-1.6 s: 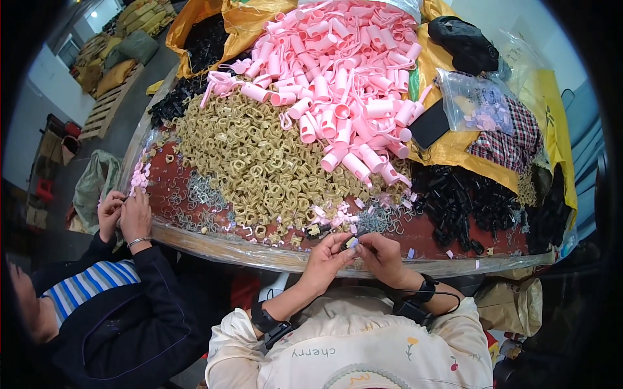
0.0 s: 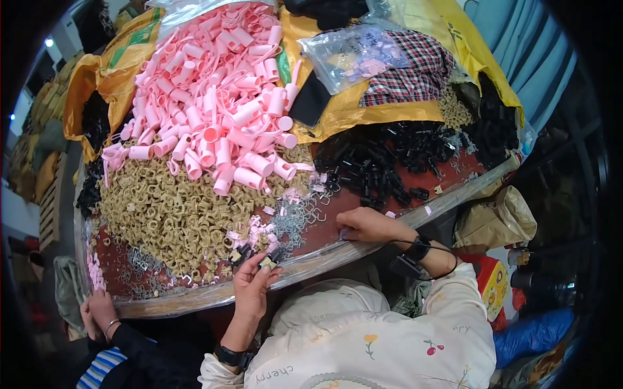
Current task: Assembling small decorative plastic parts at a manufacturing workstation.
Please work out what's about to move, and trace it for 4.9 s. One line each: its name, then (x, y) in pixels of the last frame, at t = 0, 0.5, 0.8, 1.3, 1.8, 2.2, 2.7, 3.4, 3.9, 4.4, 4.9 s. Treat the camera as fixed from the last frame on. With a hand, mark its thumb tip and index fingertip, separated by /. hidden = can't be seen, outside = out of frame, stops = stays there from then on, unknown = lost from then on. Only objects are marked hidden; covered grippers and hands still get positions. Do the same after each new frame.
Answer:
black plastic core with tan collar: (271, 260) (265, 262) (265, 262) (266, 261) (263, 260) (263, 260) (264, 261) (267, 261) (242, 278) (217, 301) (220, 322)
small lavender plastic tab: (344, 233) (341, 236) (353, 229) (444, 202) stops
tan plastic ring: (438, 190) (438, 190) (438, 190) (438, 190) (438, 190) (438, 190) (437, 186) (366, 183) (218, 232) (150, 273) (116, 270)
left hand: (268, 267)/(266, 253) (260, 270)/(257, 257) stops
right hand: (347, 235)/(344, 229) (347, 237)/(340, 230) (352, 233)/(350, 224) (439, 203)/(440, 200) (441, 200)/(446, 195) (443, 197)/(449, 194) (440, 190)/(443, 189) (373, 192)/(376, 186) (227, 236)/(219, 230) (159, 274)/(152, 270) (117, 273)/(116, 265)

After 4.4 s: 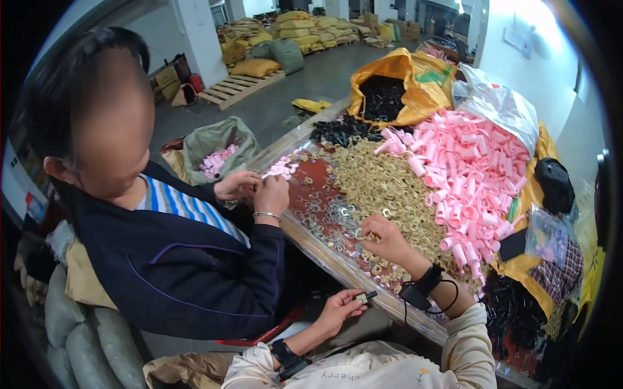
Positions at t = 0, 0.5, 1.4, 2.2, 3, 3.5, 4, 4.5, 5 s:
black plastic core with tan collar: (364, 297) (330, 307) (355, 320) (405, 327) (392, 299) (392, 298) (402, 302) (421, 305) (412, 300)
tan plastic ring: (361, 233) (314, 195) (487, 281) hidden hidden hidden hidden hidden hidden
left hand: (358, 301)/(362, 291) (328, 310)/(330, 300) (350, 322)/(355, 313) (397, 331)/(403, 319) (389, 305)/(392, 292) (388, 303)/(391, 290) (398, 305)/(402, 294) (414, 305)/(419, 298) (404, 298)/(410, 294)
right hand: (366, 242)/(367, 234) (315, 199)/(319, 194) (489, 285)/(487, 285) (510, 361)/(509, 366) (428, 309)/(431, 307) (417, 305)/(418, 296) (459, 316)/(462, 309) (456, 315)/(458, 312) (432, 305)/(437, 300)

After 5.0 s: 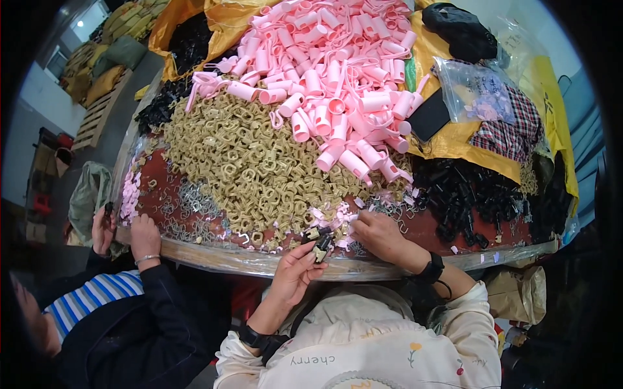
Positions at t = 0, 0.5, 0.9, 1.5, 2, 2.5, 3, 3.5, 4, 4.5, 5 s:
black plastic core with tan collar: (321, 249) (324, 248) (332, 249) (341, 249) (344, 249) (335, 234) (340, 243) (341, 257) (347, 263) hidden hidden
pink plastic sleeve with strap: (354, 165) (354, 165) (354, 165) (354, 165) (354, 165) (353, 159) (422, 170) (358, 252) (355, 262) (362, 272) (384, 269)
left hand: (308, 254)/(316, 242) (314, 257)/(318, 243) (327, 257)/(330, 241) (334, 252)/(340, 239) (337, 252)/(345, 240) (327, 241)/(330, 227) (330, 249)/(334, 235) (330, 256)/(336, 243) (341, 261)/(349, 254) (345, 262)/(354, 252) (370, 271)/(376, 247)
right hand: (355, 236)/(357, 228) (351, 240)/(351, 236) (345, 257)/(341, 252) (350, 251)/(343, 240) (351, 251)/(346, 242) (364, 169)/(361, 153) (436, 159)/(422, 150) (355, 251)/(353, 240) (354, 245)/(349, 242) (369, 302)/(343, 264) (375, 294)/(363, 256)

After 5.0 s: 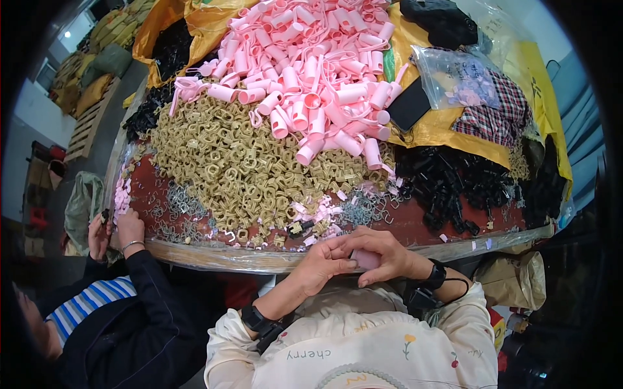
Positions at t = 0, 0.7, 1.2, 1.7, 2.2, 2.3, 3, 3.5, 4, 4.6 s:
pink plastic sleeve with strap: (365, 259) (428, 230) stops
black plastic core: hidden hidden (360, 187) (299, 212) (308, 211) (313, 212) (344, 217) stops
left hand: (353, 262)/(359, 238) (350, 164)/(352, 148) (360, 185)/(365, 186) (291, 213)/(303, 209) (297, 212)/(308, 208) (302, 214)/(312, 209) (351, 229)/(351, 217) (357, 227)/(355, 222) (355, 228)/(351, 228) (358, 227)/(356, 226)
right hand: (359, 285)/(344, 247) (404, 196)/(408, 187) (365, 209)/(361, 200) (343, 240)/(341, 236) (378, 228)/(381, 226) (375, 226)/(378, 225) (369, 223)/(371, 221) (362, 227)/(361, 229) (360, 226)/(361, 224) (359, 225)/(361, 222)

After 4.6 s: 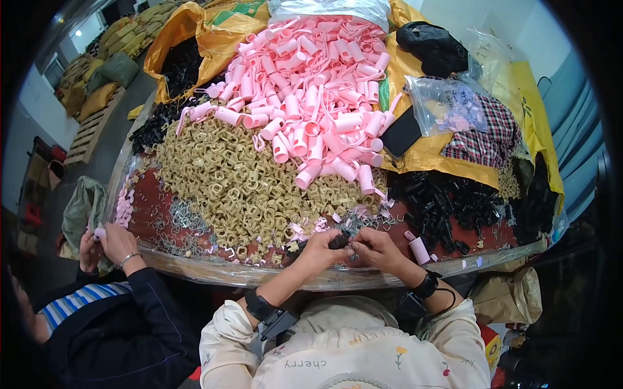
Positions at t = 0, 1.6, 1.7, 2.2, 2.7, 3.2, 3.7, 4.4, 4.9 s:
left hand: (352, 247)/(351, 245) (344, 241)/(343, 243) (346, 243)/(344, 244) (353, 247)/(349, 241) (347, 248)/(347, 241) (334, 241)/(345, 230) (332, 249)/(341, 240) (323, 252)/(334, 245) (324, 252)/(333, 246)
right hand: (353, 245)/(355, 243) (359, 241)/(362, 245) (360, 241)/(362, 246) (359, 241)/(357, 249) (356, 243)/(353, 248) (355, 251)/(357, 246) (349, 262)/(350, 257) (352, 260)/(349, 252) (352, 264)/(346, 254)

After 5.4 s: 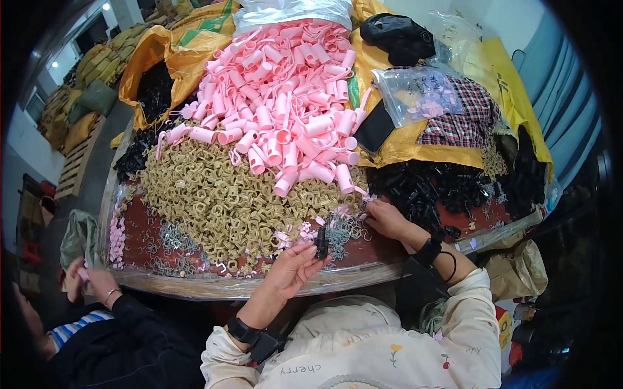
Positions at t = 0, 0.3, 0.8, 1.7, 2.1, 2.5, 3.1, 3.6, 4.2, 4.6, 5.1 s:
black plastic core: (322, 243) (320, 242) (337, 253) (323, 242) (319, 241) (316, 243) (320, 246) (315, 249) (309, 237) (316, 236) (316, 236)
tan plastic ring: hidden hidden hidden hidden hidden hidden hidden hidden (348, 210) (332, 241) (336, 230)
left hand: (311, 249)/(318, 244) (309, 248)/(317, 242) (321, 256)/(334, 245) (309, 250)/(322, 244) (304, 248)/(314, 240) (304, 251)/(314, 244) (309, 256)/(317, 249) (305, 257)/(310, 249) (303, 247)/(309, 239) (308, 245)/(316, 235) (310, 247)/(315, 238)
right hand: (368, 218)/(370, 212) (365, 215)/(371, 220) (350, 254)/(359, 266) (336, 250)/(335, 244) (337, 244)/(337, 249) (329, 249)/(330, 247) (331, 258)/(333, 256) (329, 263)/(333, 256) (351, 216)/(351, 212) (333, 241)/(330, 239) (339, 231)/(337, 232)

